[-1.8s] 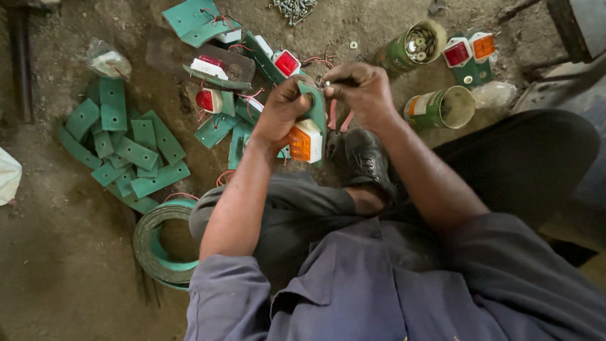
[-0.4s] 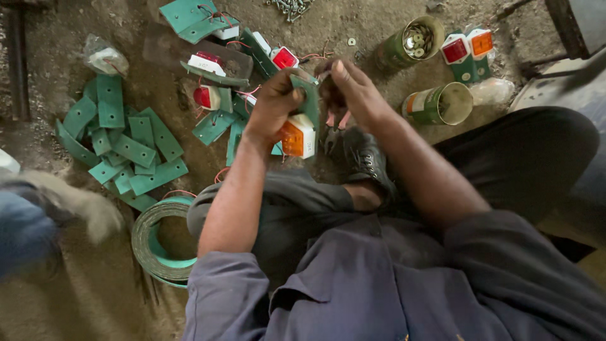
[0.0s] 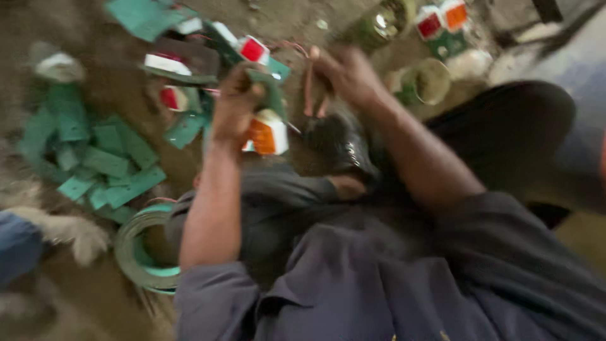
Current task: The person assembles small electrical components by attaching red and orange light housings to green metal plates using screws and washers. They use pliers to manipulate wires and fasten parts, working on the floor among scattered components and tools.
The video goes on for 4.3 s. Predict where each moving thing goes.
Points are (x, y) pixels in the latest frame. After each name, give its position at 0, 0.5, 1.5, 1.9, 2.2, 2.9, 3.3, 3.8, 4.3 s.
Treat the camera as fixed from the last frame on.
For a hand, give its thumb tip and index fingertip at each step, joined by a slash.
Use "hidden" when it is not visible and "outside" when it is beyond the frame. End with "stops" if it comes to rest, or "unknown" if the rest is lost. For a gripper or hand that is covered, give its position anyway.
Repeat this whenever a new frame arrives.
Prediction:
orange light on green plate: (267, 123) (271, 112) hidden hidden (280, 133) (311, 127) (316, 133) (313, 120) (445, 22)
green can of screws: (419, 83) (425, 79) (121, 107) (108, 133) (118, 129) stops
left hand: (266, 87)/(265, 71) (284, 72)/(281, 49) (331, 108)/(333, 92) (333, 111)/(335, 93) (307, 111)/(311, 91) (314, 94)/(312, 84) (317, 106)/(315, 93) (315, 93)/(307, 77) (308, 101)/(302, 85)
right hand: (322, 57)/(322, 76) (437, 76)/(443, 72) (148, 84)/(150, 81) (132, 115)/(130, 96) (277, 37)/(274, 31) (332, 93)/(325, 93) (324, 107)/(319, 106) (315, 115)/(319, 91) outside

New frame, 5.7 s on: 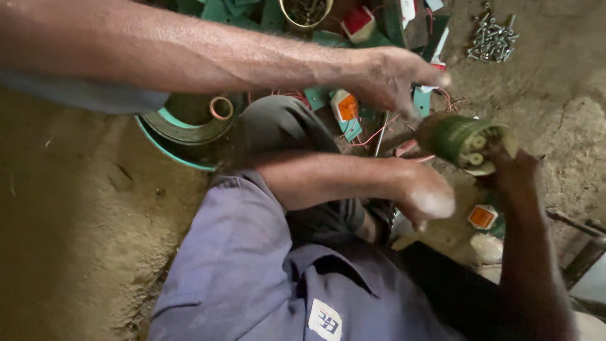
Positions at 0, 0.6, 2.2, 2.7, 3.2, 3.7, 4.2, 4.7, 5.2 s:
green can of washers: (469, 145) (360, 78) outside stops
red light on green plate: (405, 11) (405, 11) (384, 19) (391, 9) (444, 97) (426, 136) (486, 106) (442, 123) (424, 141)
left hand: (416, 231)/(424, 213) (488, 240)/(495, 227) (375, 23)/outside (383, 32)/(394, 24) (432, 77)/(441, 75) (444, 112)/(448, 115) (436, 107)/(426, 114) (446, 109)/(447, 105) (434, 102)/(432, 93)
right hand: (490, 148)/(485, 152) (370, 63)/(366, 71) unknown

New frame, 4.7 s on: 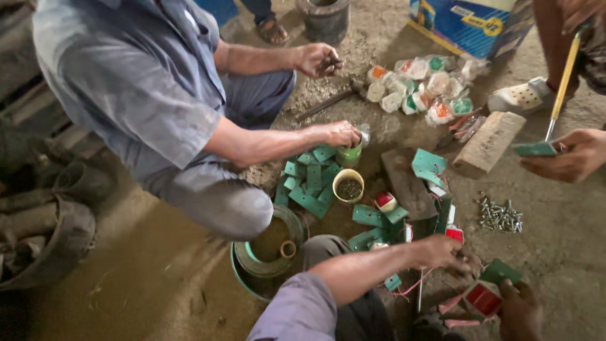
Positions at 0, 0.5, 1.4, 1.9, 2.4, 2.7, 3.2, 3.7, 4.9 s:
red light on green plate: (489, 292) (468, 303) (451, 281) (451, 246) (440, 288) (445, 285) stops
left hand: (472, 268)/(476, 267) (465, 265)/(463, 258) (450, 263)/(446, 259) (458, 228)/(459, 229) (447, 270)/(444, 268) (443, 263)/(441, 258) (461, 241)/(451, 237) (430, 183)/(426, 179) (355, 137)/(359, 135)
right hand: (505, 278)/(503, 278) (480, 294)/(473, 285) (496, 238)/(492, 240) (488, 221)/(495, 221) (488, 222)/(493, 219) (493, 225)/(497, 225) (505, 330)/(499, 324) outside outside

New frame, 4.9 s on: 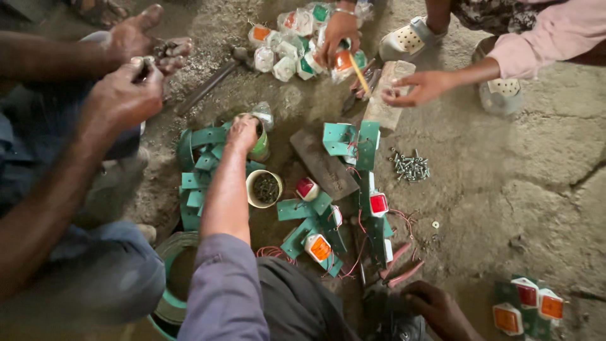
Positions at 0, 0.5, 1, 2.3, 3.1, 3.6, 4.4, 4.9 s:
small bunch of washers: hidden hidden (251, 128) (289, 153) (388, 235) (402, 260) hidden hidden
silver screw: hidden hidden hidden hidden (412, 264) (403, 265) (400, 271) (411, 282)
left hand: (255, 125)/(259, 120) (254, 124)/(257, 122) (253, 123)/(253, 119) (280, 134)/(290, 132) (387, 239)/(388, 235) (403, 261)/(407, 260) (404, 268)/(406, 264) (416, 288)/(416, 280)
right hand: (410, 301)/(406, 296) (408, 302)/(404, 297) (411, 308)/(409, 301) (399, 305)/(394, 293) (411, 272)/(402, 260) (406, 275)/(398, 274) (406, 273)/(396, 276) (418, 276)/(394, 265)

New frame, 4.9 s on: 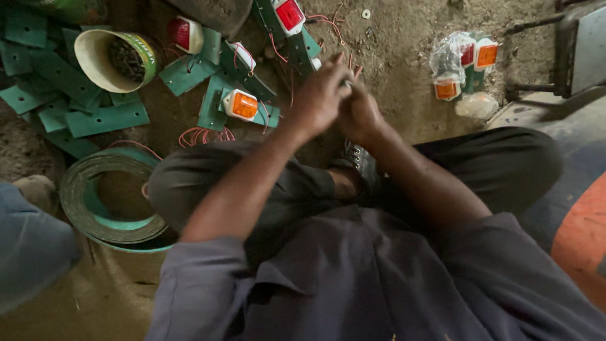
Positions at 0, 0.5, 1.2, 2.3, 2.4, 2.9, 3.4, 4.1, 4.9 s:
red light on green plate: (309, 59) (314, 71) (333, 73) (323, 102) (317, 91) (288, 73) (300, 93) (302, 100) (290, 83)
silver screw: (347, 84) (292, 13) (259, 1) hidden hidden hidden (323, 61) (313, 66) hidden
left hand: (352, 88)/(350, 80) (288, 20)/(296, 20) (271, 21)/(262, 9) (325, 69)/(318, 50) (320, 57)/(314, 41) (274, 37)/(276, 21) (304, 82)/(299, 66) (305, 96)/(303, 71) (297, 51)/(291, 35)
right hand: (353, 74)/(326, 75) (315, 54)/(322, 50) (355, 45)/(338, 48) (330, 58)/(309, 63) (329, 58)/(310, 63) (364, 50)/(351, 29) (343, 49)/(344, 41) (328, 64)/(324, 58) (323, 39)/(317, 44)

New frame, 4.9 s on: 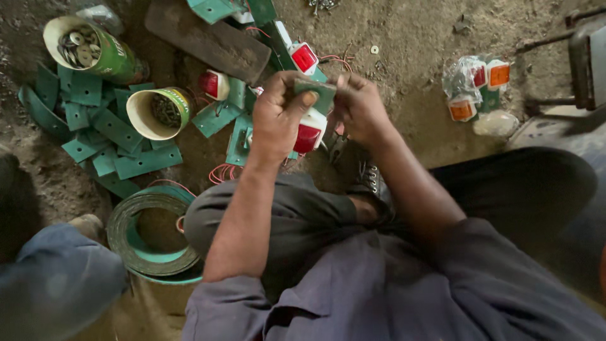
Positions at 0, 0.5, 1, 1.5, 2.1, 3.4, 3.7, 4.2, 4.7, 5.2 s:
red light on green plate: (310, 121) (310, 110) (308, 112) (285, 103) (285, 136) (307, 117) (307, 120) (315, 121) (305, 118) (309, 122)
silver screw: hidden hidden hidden (334, 28) (336, 78) hidden hidden hidden hidden hidden
left hand: (315, 94)/(309, 81) (311, 94)/(312, 80) (311, 96)/(312, 85) (275, 84)/(287, 76) (272, 111)/(287, 98) (317, 96)/(312, 82) (317, 93)/(318, 76) (320, 89)/(324, 78) (298, 80)/(305, 79) (305, 83)/(312, 83)
right hand: (338, 79)/(333, 84) (317, 2)/outside (319, 3)/(312, 1) (336, 8)/(332, 4) (339, 84)/(322, 62) (331, 93)/(325, 76) (332, 91)/(325, 76) (333, 85)/(328, 88) (335, 83)/(332, 75) (338, 73)/(333, 73)

